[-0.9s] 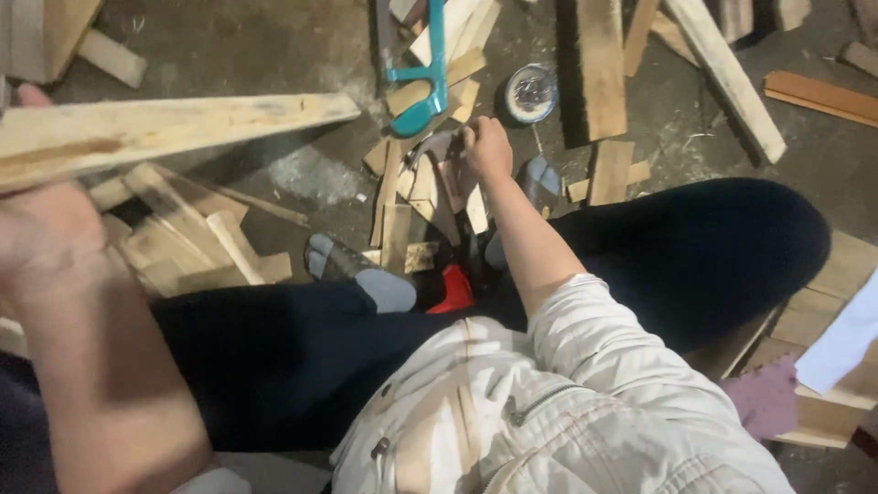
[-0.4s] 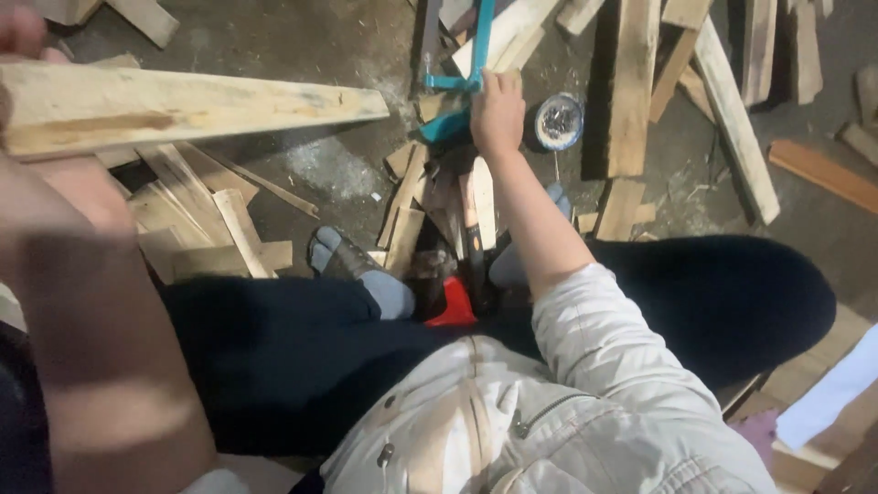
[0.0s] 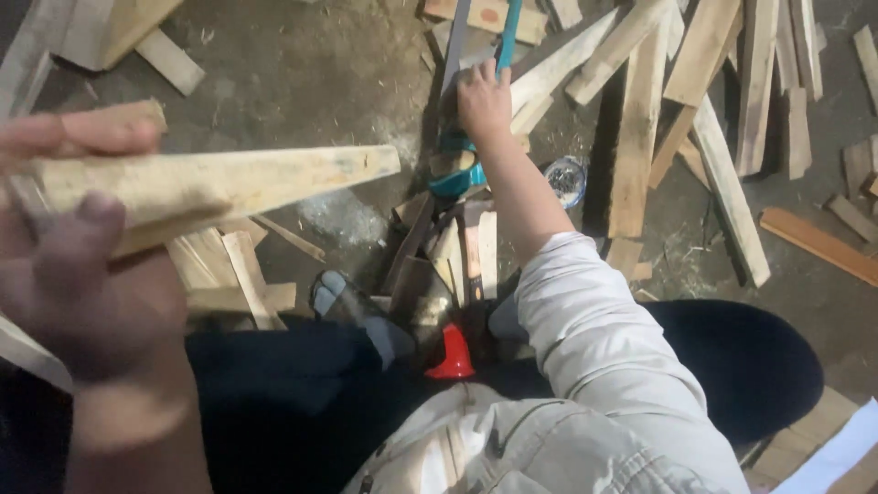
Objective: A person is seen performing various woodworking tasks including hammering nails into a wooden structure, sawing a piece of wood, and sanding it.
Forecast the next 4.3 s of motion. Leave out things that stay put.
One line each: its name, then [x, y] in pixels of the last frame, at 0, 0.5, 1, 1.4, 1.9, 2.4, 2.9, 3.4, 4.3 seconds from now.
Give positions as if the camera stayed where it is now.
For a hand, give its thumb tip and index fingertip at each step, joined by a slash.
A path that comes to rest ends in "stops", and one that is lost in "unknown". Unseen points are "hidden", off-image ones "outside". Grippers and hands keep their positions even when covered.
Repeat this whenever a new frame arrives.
long pale wooden plank: [206, 189] [222, 205] [237, 226] [394, 231] [348, 212] [359, 222] [323, 280] [303, 252] [319, 272]
teal hacksaw: [476, 62] [496, 96] [495, 108] stops
grey sandpaper piece: hidden hidden [524, 145] [347, 163] [488, 172] [493, 180] [451, 165] [365, 192] [483, 163]
left hand: [105, 202]/[64, 125] [55, 242]/[50, 222] outside/[26, 196] [269, 195]/[246, 170] [224, 175]/[207, 140] [238, 177]/[211, 149] [200, 258]/[183, 219] [139, 214]/[125, 172] [257, 277]/[193, 243]
right hand: [467, 92]/[468, 84] [510, 74]/[507, 73] [543, 121]/[536, 120] [370, 224]/[357, 205] [489, 191]/[472, 166] [497, 212]/[483, 178] [451, 185]/[446, 146] [380, 221]/[357, 200] [487, 194]/[467, 162]

